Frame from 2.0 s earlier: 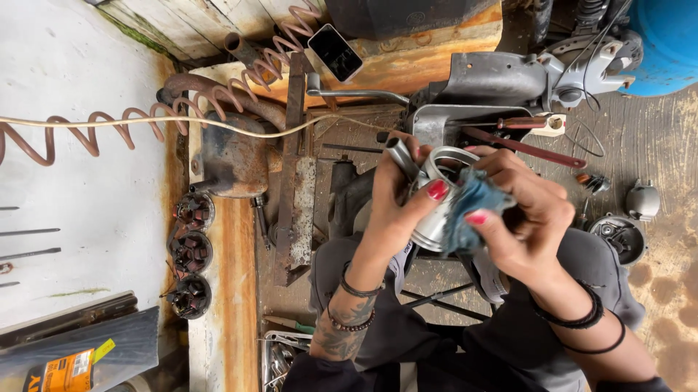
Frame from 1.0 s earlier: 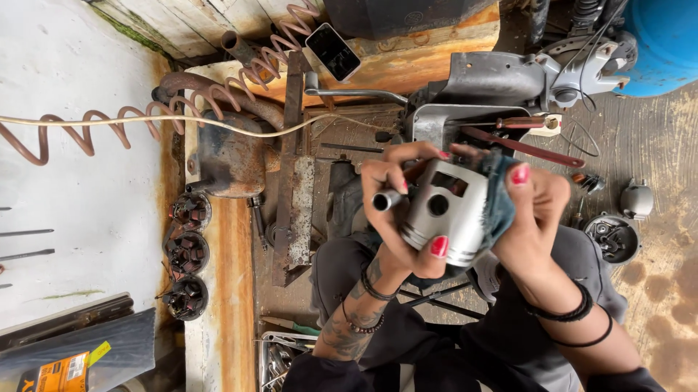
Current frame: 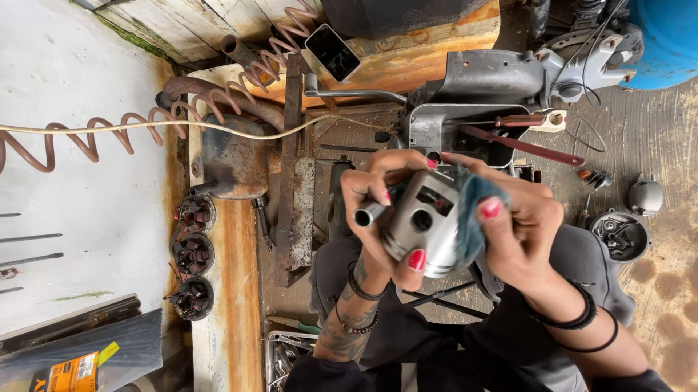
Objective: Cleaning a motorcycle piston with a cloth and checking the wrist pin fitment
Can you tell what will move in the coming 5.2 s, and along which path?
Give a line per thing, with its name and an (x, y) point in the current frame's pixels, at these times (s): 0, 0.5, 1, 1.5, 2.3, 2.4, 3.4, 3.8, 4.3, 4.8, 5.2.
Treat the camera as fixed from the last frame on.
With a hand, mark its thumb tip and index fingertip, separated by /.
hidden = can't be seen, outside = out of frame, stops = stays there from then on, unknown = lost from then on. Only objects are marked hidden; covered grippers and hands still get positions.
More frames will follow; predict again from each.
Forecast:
silver motorcycle piston: (428, 221) (407, 213) (396, 213) (400, 214) (395, 212) (393, 211) (397, 208) (392, 205) (405, 208) (408, 210) (430, 186)
hollow steel wrist pin: (370, 213) (345, 188) (326, 225) (333, 230) (325, 226) (325, 225) (332, 223) (325, 206) (337, 201) (345, 192) (372, 164)
dirty blue cloth: (474, 216) (490, 219) (445, 238) (456, 227) (445, 238) (442, 237) (450, 219) (440, 229) (452, 225) (460, 221) (447, 221)
left hand: (420, 246)/(385, 198) (380, 225)/(358, 181) (386, 244)/(339, 207) (388, 242)/(344, 210) (384, 236)/(338, 208) (381, 233)/(335, 207) (387, 229)/(342, 200) (377, 223)/(342, 191) (387, 221)/(352, 189) (386, 218)/(358, 181) (398, 186)/(387, 161)
right hand: (486, 205)/(484, 232) (496, 242)/(491, 215) (447, 249)/(453, 234) (462, 235)/(457, 226) (449, 254)/(454, 235) (447, 268)/(450, 239) (455, 227)/(453, 213) (451, 223)/(450, 223) (460, 221)/(462, 222) (474, 219)/(469, 219) (463, 214)/(450, 214)

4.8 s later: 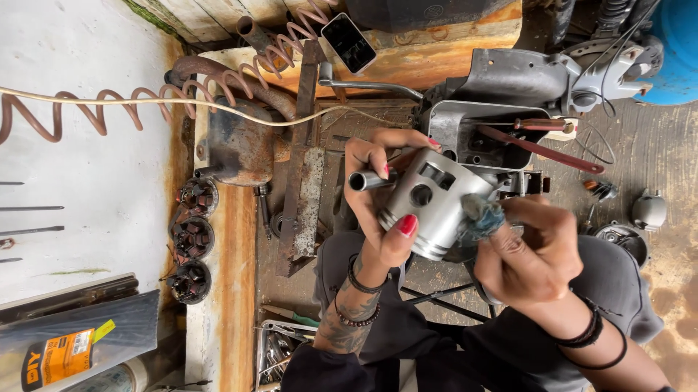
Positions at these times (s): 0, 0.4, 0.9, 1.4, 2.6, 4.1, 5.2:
silver motorcycle piston: (435, 204) (454, 183) (458, 176) (435, 178) (420, 177) (430, 184) (427, 182)
hollow steel wrist pin: (371, 181) (395, 156) (403, 140) (365, 164) (353, 170) (361, 190) (369, 212)
dirty blue cloth: (480, 220) (466, 220) (500, 181) (448, 213) (461, 197) (465, 212) (485, 206)
left hand: (413, 210)/(383, 171) (423, 179)/(410, 154) (431, 152)/(428, 143) (410, 147)/(385, 175) (400, 142)/(378, 177) (414, 160)/(382, 205) (413, 169)/(381, 218)
right hand: (494, 219)/(491, 219) (483, 213)/(470, 212) (443, 227)/(495, 167) (465, 220)/(456, 223) (467, 204)/(455, 197) (486, 199)/(489, 184) (508, 191)/(500, 185)

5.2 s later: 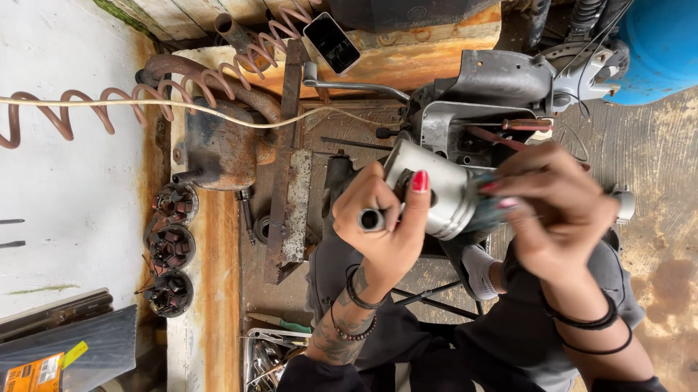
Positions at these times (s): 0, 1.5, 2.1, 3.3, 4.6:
silver motorcycle piston: (431, 187) (407, 183) (424, 197) (440, 167) (447, 178)
hollow steel wrist pin: (371, 220) (325, 184) (386, 282) (369, 184) (371, 160)
dirty blue cloth: (485, 209) (460, 217) hidden (505, 197) (478, 205)
left hand: (416, 174)/(383, 226) (372, 153)/(355, 193) (426, 237)/(400, 250) (412, 151)/(390, 197) (405, 141)/(400, 152)
right hand: (510, 194)/(499, 187) (458, 187)/(452, 186) (451, 207)/(435, 189) (551, 188)/(549, 174) (495, 193)/(482, 188)

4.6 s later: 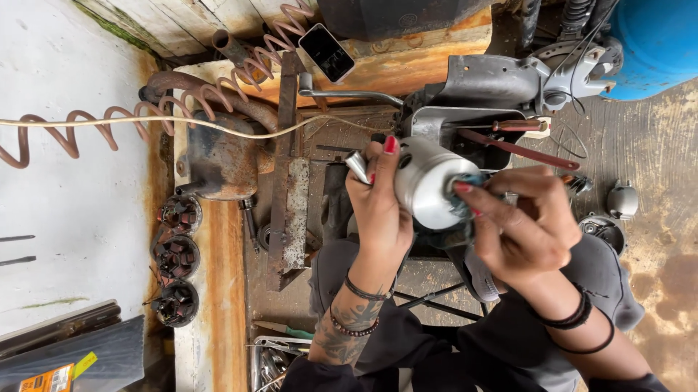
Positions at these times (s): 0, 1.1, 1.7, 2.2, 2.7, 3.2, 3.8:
silver motorcycle piston: (433, 182) (449, 226) (429, 238) (430, 251) (418, 223) (416, 207) (431, 169)
hollow steel wrist pin: (359, 167) (415, 169) (376, 179) (373, 196) (358, 172) hidden hidden
dirty blue cloth: (460, 207) (478, 191) (456, 224) (460, 222) (439, 258) (433, 245) (466, 209)
left hand: (391, 147)/(387, 158) (444, 164)/(451, 170) (411, 178)/(399, 189) (415, 197)/(391, 216) (392, 169)/(388, 192) (386, 152)/(407, 154) (411, 163)/(429, 150)
right hand: (476, 194)/(463, 190) (488, 179)/(475, 174) (472, 228)/(458, 223) (471, 228)/(461, 226) (464, 250)/(445, 247) (440, 247)/(440, 239) (478, 192)/(477, 185)

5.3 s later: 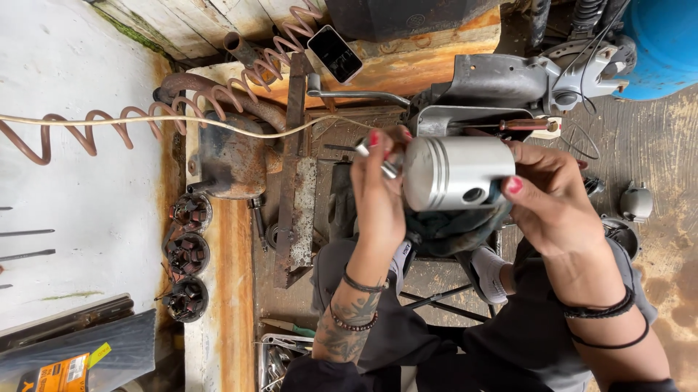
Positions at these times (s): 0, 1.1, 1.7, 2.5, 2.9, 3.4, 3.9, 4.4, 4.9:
silver motorcycle piston: (458, 173) (435, 156) (444, 163) (415, 177) (422, 200) (413, 220) (406, 223) (395, 207) (386, 205)
hollow steel wrist pin: (376, 159) hidden hidden hidden (384, 147) (352, 165) (366, 155) (350, 156) (323, 164)
dirty blue cloth: (458, 224) (437, 205) (427, 221) (459, 196) (470, 215) (464, 205) (493, 213) (459, 215) (477, 208)
left hand: (384, 151)/(394, 138) (399, 137)/(444, 143) (399, 136)/(441, 141) (375, 147)/(408, 137) (383, 149)/(403, 161) (332, 177)/(375, 171) (337, 165)/(387, 168) (322, 161)/(371, 164) (302, 173)/(348, 163)
right hand: (501, 189)/(484, 168) (446, 200)/(444, 208) (443, 219)/(433, 223) (473, 202)/(460, 190) (459, 234)/(461, 205) (480, 226)/(475, 223) (535, 204)/(552, 196) (434, 194)/(439, 188) (501, 214)/(516, 201)

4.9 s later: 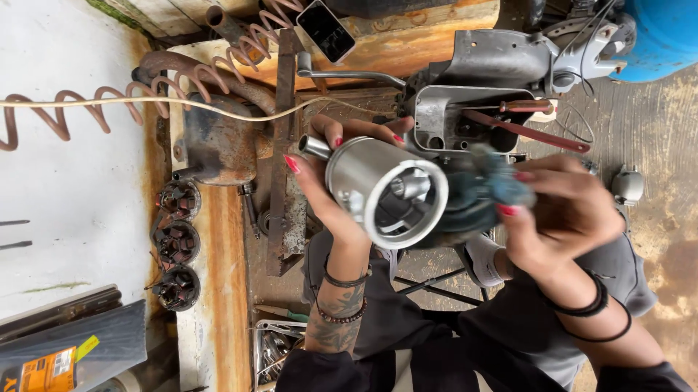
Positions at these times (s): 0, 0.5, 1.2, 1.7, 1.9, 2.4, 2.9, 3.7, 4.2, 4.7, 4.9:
silver motorcycle piston: (385, 192) (422, 187) (478, 200) (470, 202) (454, 196) (462, 191) (457, 210) (468, 211) (415, 180) (362, 163) (373, 169)
hollow steel wrist pin: (316, 148) (356, 154) (429, 165) (413, 154) (395, 143) (410, 143) (391, 213) (401, 196) (354, 137) (338, 127) (332, 124)
dirty blue cloth: (480, 194) (432, 210) (449, 238) (442, 240) (437, 238) (442, 232) hidden hidden (453, 207) (471, 197) (465, 203)
left hand: (294, 158)/(344, 146) (353, 173)/(378, 153) (438, 182)/(441, 162) (426, 166)/(423, 163) (404, 153)/(405, 155) (434, 162)/(422, 153) (450, 251)/(412, 205) (493, 248)/(421, 186) (355, 140)/(371, 134) (304, 130)/(367, 117) (315, 130)/(370, 123)
right hand: (505, 200)/(521, 186) (470, 220)/(458, 211) (494, 143)/(516, 126) (449, 197)/(473, 174) (450, 190)/(454, 165) (451, 173)/(466, 156) (426, 199)/(412, 189) (429, 174)/(434, 180) (447, 203)/(434, 173) (469, 186)/(481, 187) (454, 197)/(458, 192)

